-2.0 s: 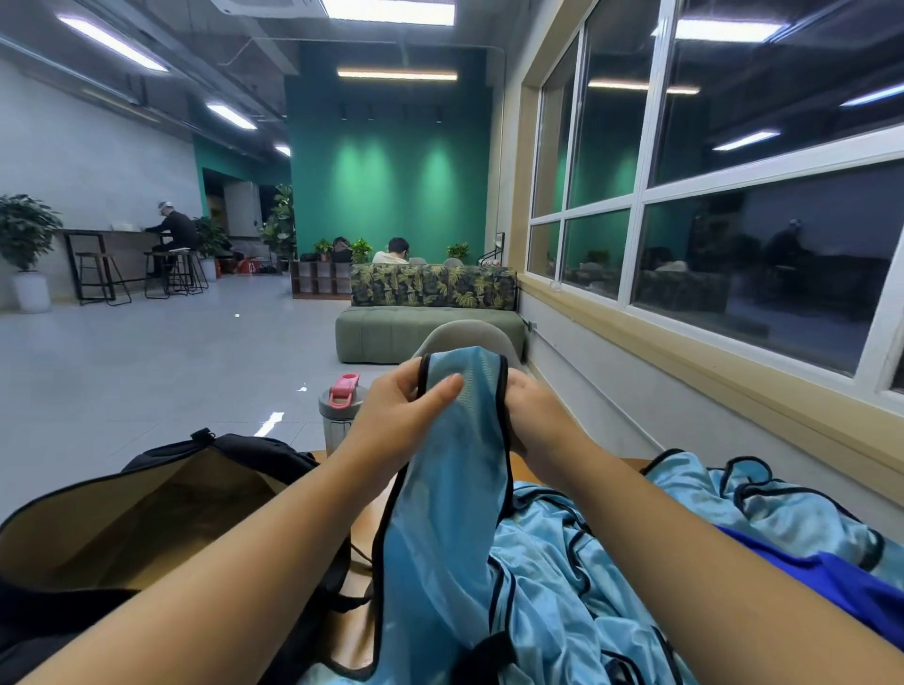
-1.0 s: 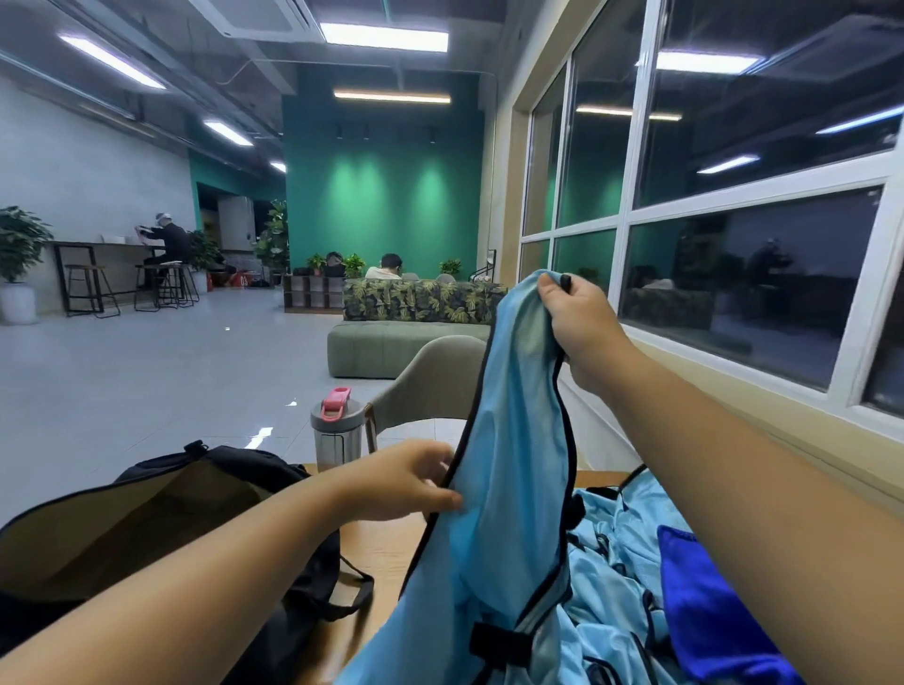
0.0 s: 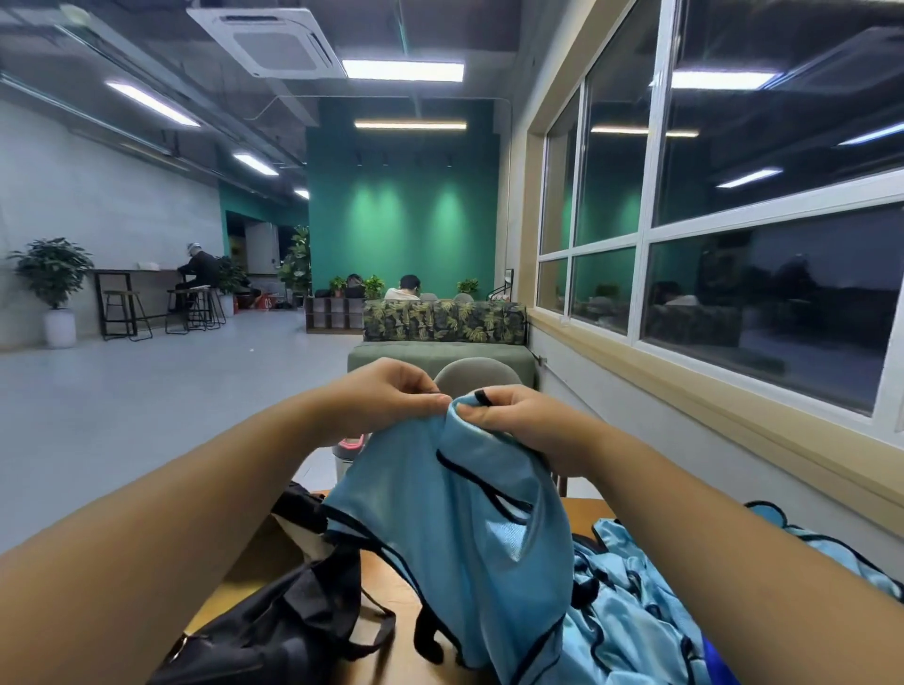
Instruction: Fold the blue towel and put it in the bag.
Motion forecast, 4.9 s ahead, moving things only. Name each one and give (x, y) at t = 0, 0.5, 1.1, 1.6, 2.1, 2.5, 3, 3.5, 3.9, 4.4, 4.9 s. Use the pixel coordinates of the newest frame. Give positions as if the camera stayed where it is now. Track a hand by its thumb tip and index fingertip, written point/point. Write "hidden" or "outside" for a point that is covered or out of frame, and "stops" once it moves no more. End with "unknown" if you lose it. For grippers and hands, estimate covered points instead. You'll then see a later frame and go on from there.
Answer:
light blue vest with black trim: (473, 530) (487, 533) (456, 539) (462, 524) (464, 523) (459, 533) (471, 548) (464, 421) (437, 360) (398, 439) (394, 456)
left hand: (452, 403)/(442, 413) (396, 419)/(377, 409) (433, 360)/(438, 365) (414, 374)/(410, 363) (411, 382)/(414, 382) (424, 400)/(413, 387) (412, 349)/(417, 349) (430, 195)/(429, 184) (452, 60)/(445, 71) (438, 280)/(427, 277) (436, 291)/(428, 298)
right hand: (451, 412)/(445, 422) (481, 434)/(500, 462) (463, 409)/(448, 403) (454, 366)/(442, 375) (455, 374)/(448, 384) (449, 403)/(439, 405) (502, 370)/(508, 393) (510, 182)/(494, 195) (501, 71)/(473, 88) (429, 274)/(419, 278) (431, 308)/(414, 300)

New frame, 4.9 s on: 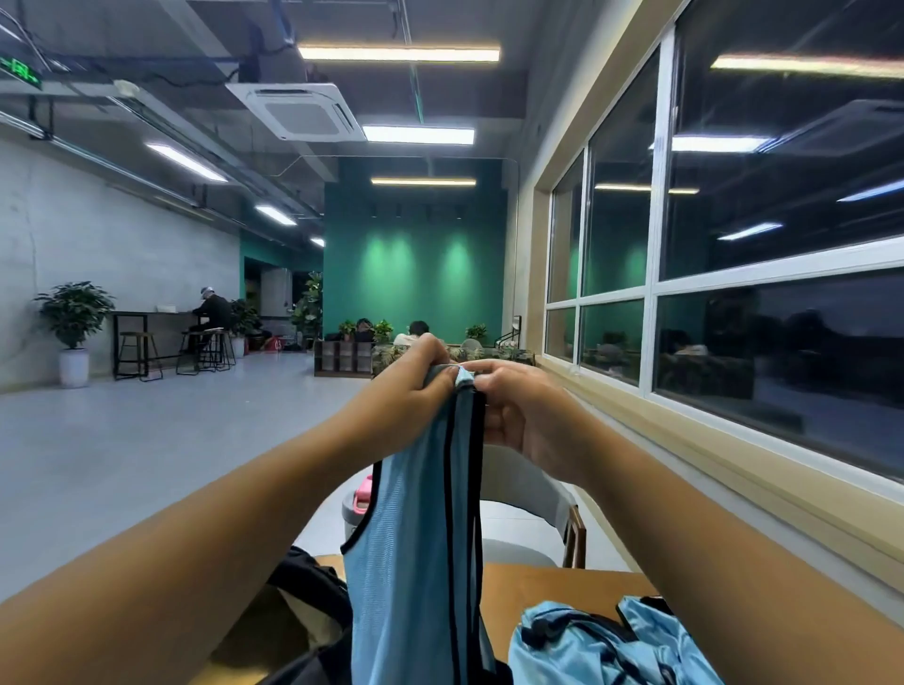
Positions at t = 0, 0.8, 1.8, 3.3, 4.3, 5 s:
light blue vest with black trim: (417, 544) (449, 588) (479, 599) (553, 626) outside outside
left hand: (460, 367)/(453, 376) (482, 410)/(454, 417) (479, 584)/(466, 565) (447, 416)/(406, 404) (406, 638)/(388, 640) (391, 645)/(441, 625)
right hand: (457, 386)/(440, 378) (503, 417)/(484, 422) (529, 364)/(522, 371) (766, 126)/(767, 156) (543, 489)/(540, 486) (503, 533)/(506, 535)

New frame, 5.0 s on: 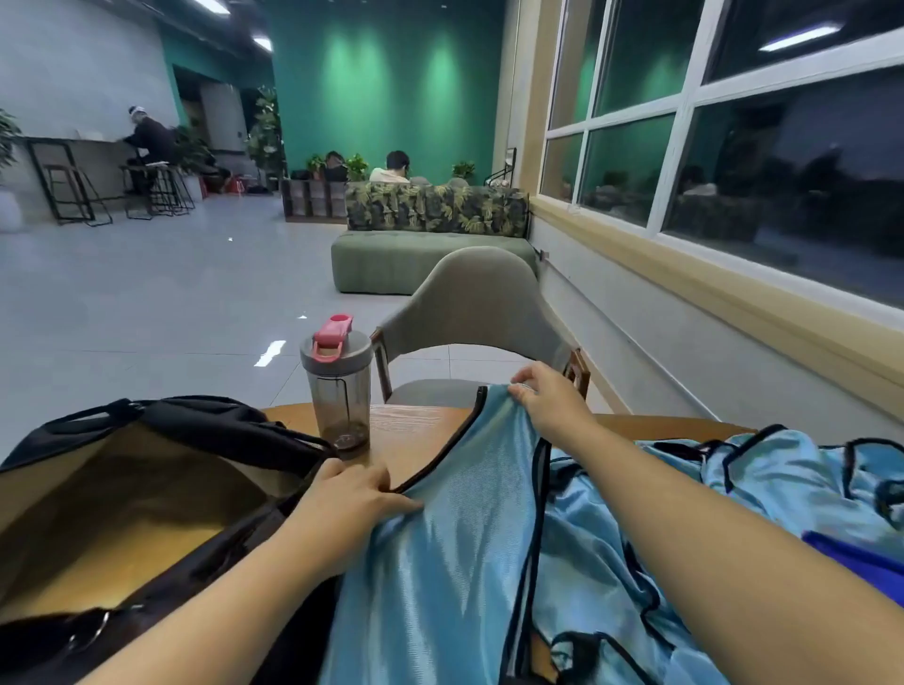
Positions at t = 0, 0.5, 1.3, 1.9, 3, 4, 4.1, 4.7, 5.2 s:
light blue vest with black trim: (445, 565) (453, 581) (448, 625) (446, 641) (472, 647) (468, 629) (470, 630) (478, 664) outside
light blue vest with black trim: (600, 572) (600, 572) (600, 572) (631, 567) (657, 540) stops
left hand: (373, 505)/(433, 483) (470, 562)/(485, 514) (421, 528)/(422, 495) (452, 531)/(449, 539) (530, 582)/(533, 527) (508, 594)/(546, 577) (517, 608)/(553, 585) (497, 541)/(493, 509) outside/(457, 660)
right hand: (509, 382)/(512, 383) (489, 408)/(491, 408) (468, 514)/(455, 498) (533, 578)/(538, 518) (516, 513)/(520, 475) (489, 494)/(499, 492) (490, 492)/(504, 495) (493, 508)/(492, 504) outside/(523, 679)

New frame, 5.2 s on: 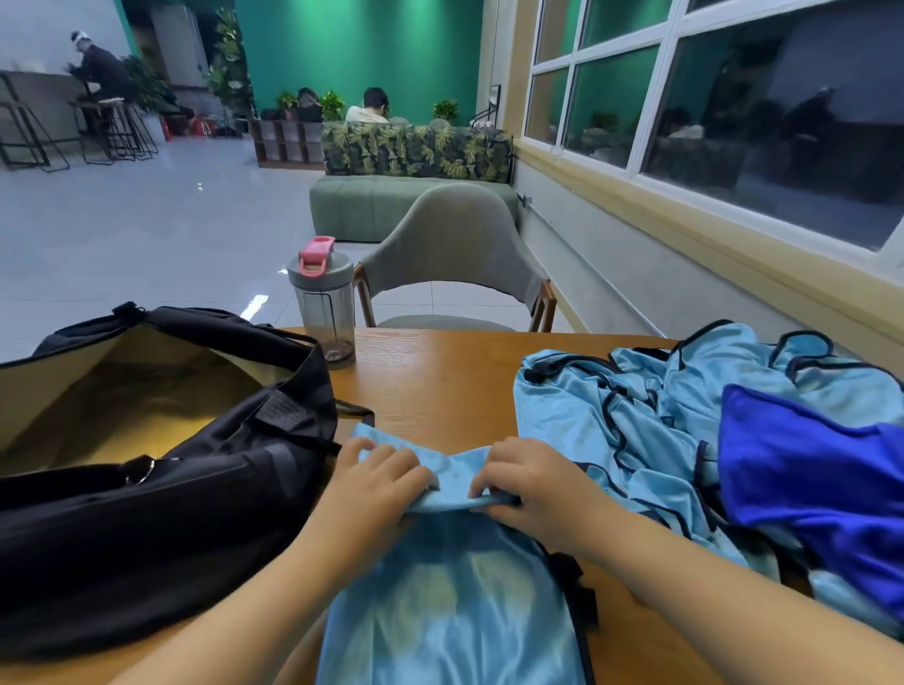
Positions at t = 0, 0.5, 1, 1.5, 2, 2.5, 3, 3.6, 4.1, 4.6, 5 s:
light blue vest with black trim: (449, 565) (454, 582) (448, 572) (456, 569) (453, 568) (459, 556) (434, 525) (427, 601) (422, 599) (430, 595) (432, 618)
left hand: (402, 524)/(427, 491) (419, 547)/(431, 535) (339, 486)/(359, 458) (350, 457)/(379, 450) (367, 406)/(378, 428) (390, 449)/(378, 446) (370, 399)/(368, 397) (311, 634)/(332, 611) (358, 522)/(337, 493) (345, 525)/(373, 496) (396, 517)/(404, 501)
right hand: (478, 496)/(474, 493) (506, 561)/(494, 454) (522, 485)/(489, 425) (517, 456)/(506, 451) (526, 410)/(501, 440) (502, 463)/(505, 453) (511, 407)/(503, 390) (548, 599)/(512, 566) (473, 522)/(459, 500) (473, 543)/(494, 483) (459, 564)/(474, 485)

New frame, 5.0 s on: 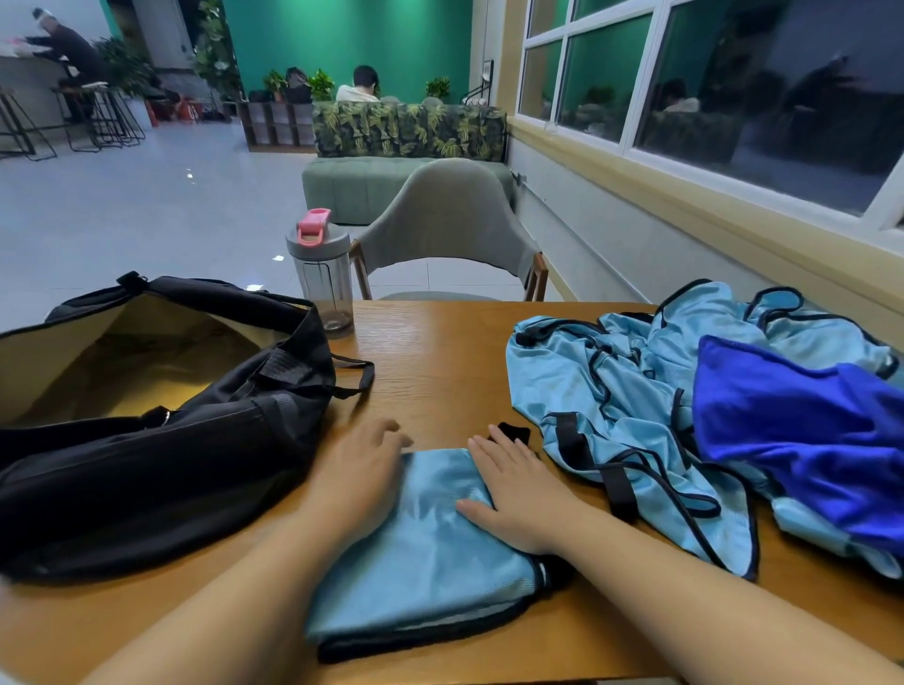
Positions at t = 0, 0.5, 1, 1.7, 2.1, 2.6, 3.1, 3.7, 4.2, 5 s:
light blue vest with black trim: (431, 548) (444, 557) (449, 566) (447, 563) (413, 544) (351, 554) (308, 495) (254, 491) (194, 391) (204, 439)
left hand: (396, 462)/(404, 450) (426, 472)/(444, 450) (411, 474)/(358, 445) (414, 505)/(425, 456) (379, 473)/(391, 430) (317, 457)/(344, 412) (232, 428)/(249, 376) (134, 398)/(97, 369) (38, 331)/(83, 321) (156, 406)/(167, 415)
right hand: (454, 499)/(467, 433) (446, 481)/(459, 383) (481, 477)/(521, 465) (468, 487)/(473, 457) (451, 450)/(437, 438) (412, 511)/(383, 503) (353, 400)/(358, 359) (285, 366)/(306, 364) (234, 290)/(193, 287) (221, 372)/(219, 374)

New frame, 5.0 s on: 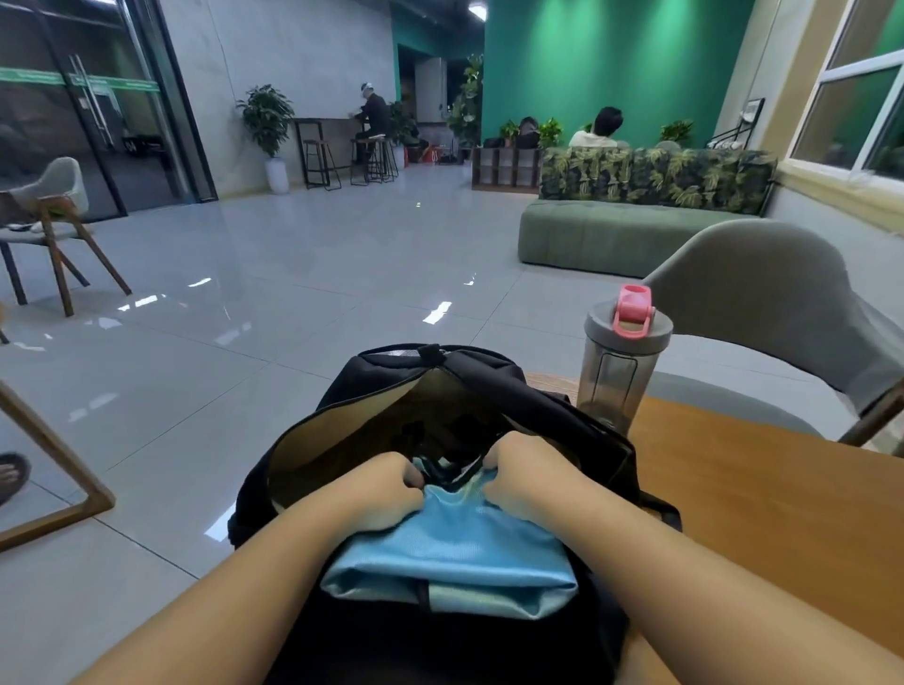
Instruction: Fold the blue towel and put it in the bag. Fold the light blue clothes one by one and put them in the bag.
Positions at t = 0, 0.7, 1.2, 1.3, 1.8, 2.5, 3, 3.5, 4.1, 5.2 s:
light blue vest with black trim: (452, 544) (442, 482) (451, 484) (436, 474) (435, 464) stops
left hand: (420, 493)/(423, 500) (443, 475)/(427, 435) (468, 478)/(455, 442) (475, 498)/(461, 463) (482, 523)/(436, 520) (657, 571)/(694, 535) outside outside outside outside
right hand: (496, 476)/(487, 471) (456, 519)/(457, 472) (442, 545)/(467, 485) (448, 556)/(474, 477) (523, 557)/(523, 542) (829, 673)/(785, 603) outside unknown

